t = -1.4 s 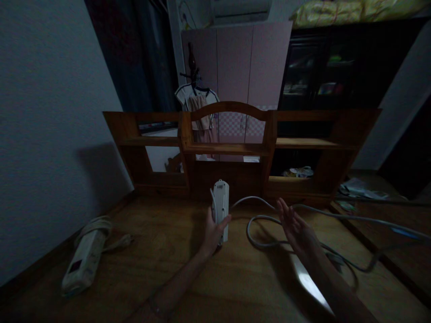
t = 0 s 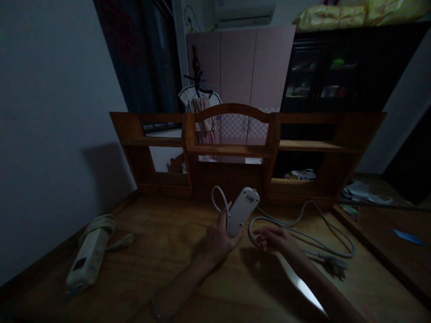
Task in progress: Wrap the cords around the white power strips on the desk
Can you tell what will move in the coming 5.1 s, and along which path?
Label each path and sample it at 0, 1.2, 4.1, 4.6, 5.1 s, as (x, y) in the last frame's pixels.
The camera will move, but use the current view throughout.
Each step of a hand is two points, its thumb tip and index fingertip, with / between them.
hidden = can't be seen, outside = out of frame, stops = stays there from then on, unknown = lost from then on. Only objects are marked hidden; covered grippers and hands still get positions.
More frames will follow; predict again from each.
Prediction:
white power strip with grey cord: (241, 213) (230, 206) (232, 209) (234, 209) (263, 258)
left hand: (241, 229)/(230, 202) (234, 222)/(222, 206) (235, 225)/(221, 206) (236, 226)/(223, 206) (229, 300)/(246, 235)

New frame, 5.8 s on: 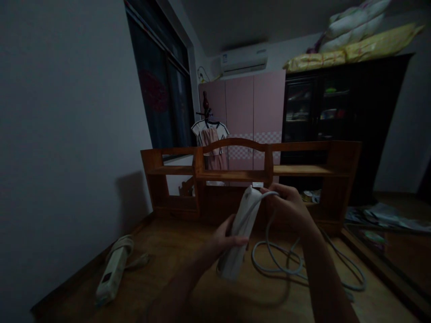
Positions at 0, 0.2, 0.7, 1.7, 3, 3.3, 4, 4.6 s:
white power strip with grey cord: (240, 233) (259, 220) (251, 229) (266, 230) (267, 233) (261, 223) (225, 196) (255, 211)
left hand: (247, 238)/(246, 219) (269, 223)/(268, 210) (267, 232)/(269, 216) (265, 214)/(281, 213) (270, 215)/(278, 216) (258, 197)/(279, 210) unknown
right hand: (264, 192)/(269, 200) (282, 182)/(287, 193) (270, 189)/(275, 197) (277, 181)/(280, 188) (270, 184)/(273, 191) unknown

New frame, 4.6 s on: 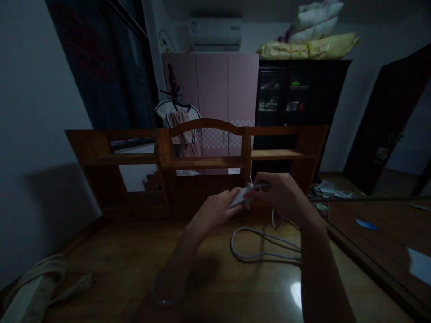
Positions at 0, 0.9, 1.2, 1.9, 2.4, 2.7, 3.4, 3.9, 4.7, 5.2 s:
white power strip with grey cord: (236, 200) (222, 186) (211, 187) (233, 189) (246, 201) (254, 208) (247, 185) (196, 179) (229, 205) (239, 205)
left hand: (246, 206)/(244, 196) (230, 176)/(224, 168) (213, 170)/(209, 167) (238, 197)/(233, 181) (248, 213)/(249, 194) (249, 209)/(259, 196) (250, 197)/(243, 164) (201, 169)/(200, 165) (244, 203)/(235, 187) (254, 214)/(246, 203)
right hand: (247, 191)/(256, 191) (247, 174)/(241, 176) (243, 179)/(240, 183) (244, 184)/(241, 187) (252, 185)/(252, 186) (267, 182)/(268, 184) unknown

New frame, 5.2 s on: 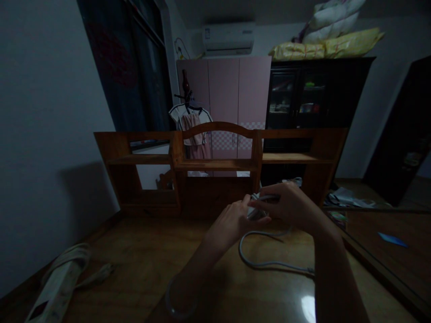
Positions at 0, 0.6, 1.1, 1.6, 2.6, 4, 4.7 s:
white power strip with grey cord: (251, 209) (256, 219) (285, 240) (257, 186) (242, 197) (230, 179) (231, 178)
left hand: (266, 219)/(257, 207) (264, 235)/(263, 211) (285, 231)/(292, 221) (250, 198)/(242, 164) (254, 201)/(240, 178) (243, 189)/(237, 179) (221, 196)/(231, 166)
right hand: (251, 202)/(260, 207) (258, 203)/(272, 205) (308, 205)/(301, 204) (269, 186)/(266, 198) (253, 182)/(266, 192) (266, 178)/(274, 187) (251, 190)/(253, 195)

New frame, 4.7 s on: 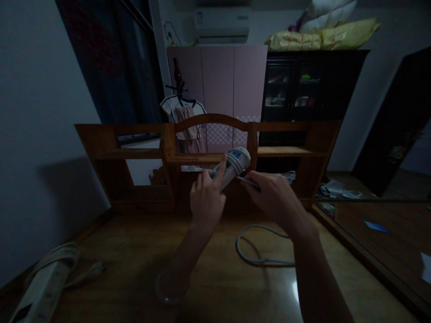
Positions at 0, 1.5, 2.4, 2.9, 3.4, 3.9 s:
white power strip with grey cord: (225, 171) (246, 174) (217, 176) (232, 175) (239, 180) (249, 194)
left hand: (215, 190)/(225, 159) (228, 188)/(240, 156) (229, 184)/(223, 172) (228, 190)/(226, 163) (243, 191)/(233, 167) (262, 205)/(253, 184)

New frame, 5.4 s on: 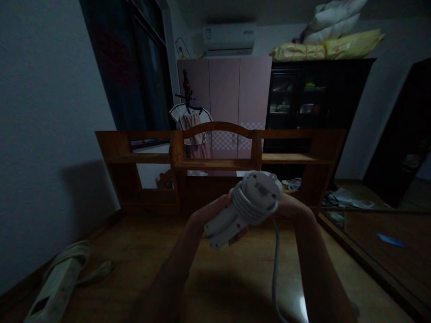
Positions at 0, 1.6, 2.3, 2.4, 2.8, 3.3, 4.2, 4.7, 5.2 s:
white power strip with grey cord: (242, 209) (209, 175) (232, 182) (232, 182) (227, 181) (228, 183) (233, 193) (265, 215) (275, 230)
right hand: (255, 208)/(252, 206) (277, 178)/(275, 178) (267, 183)/(268, 177) (260, 185)/(260, 182) (261, 181)/(262, 181) (254, 183)/(255, 183) (247, 189)/(245, 193) (266, 191)/(265, 191) (273, 200)/(275, 197)

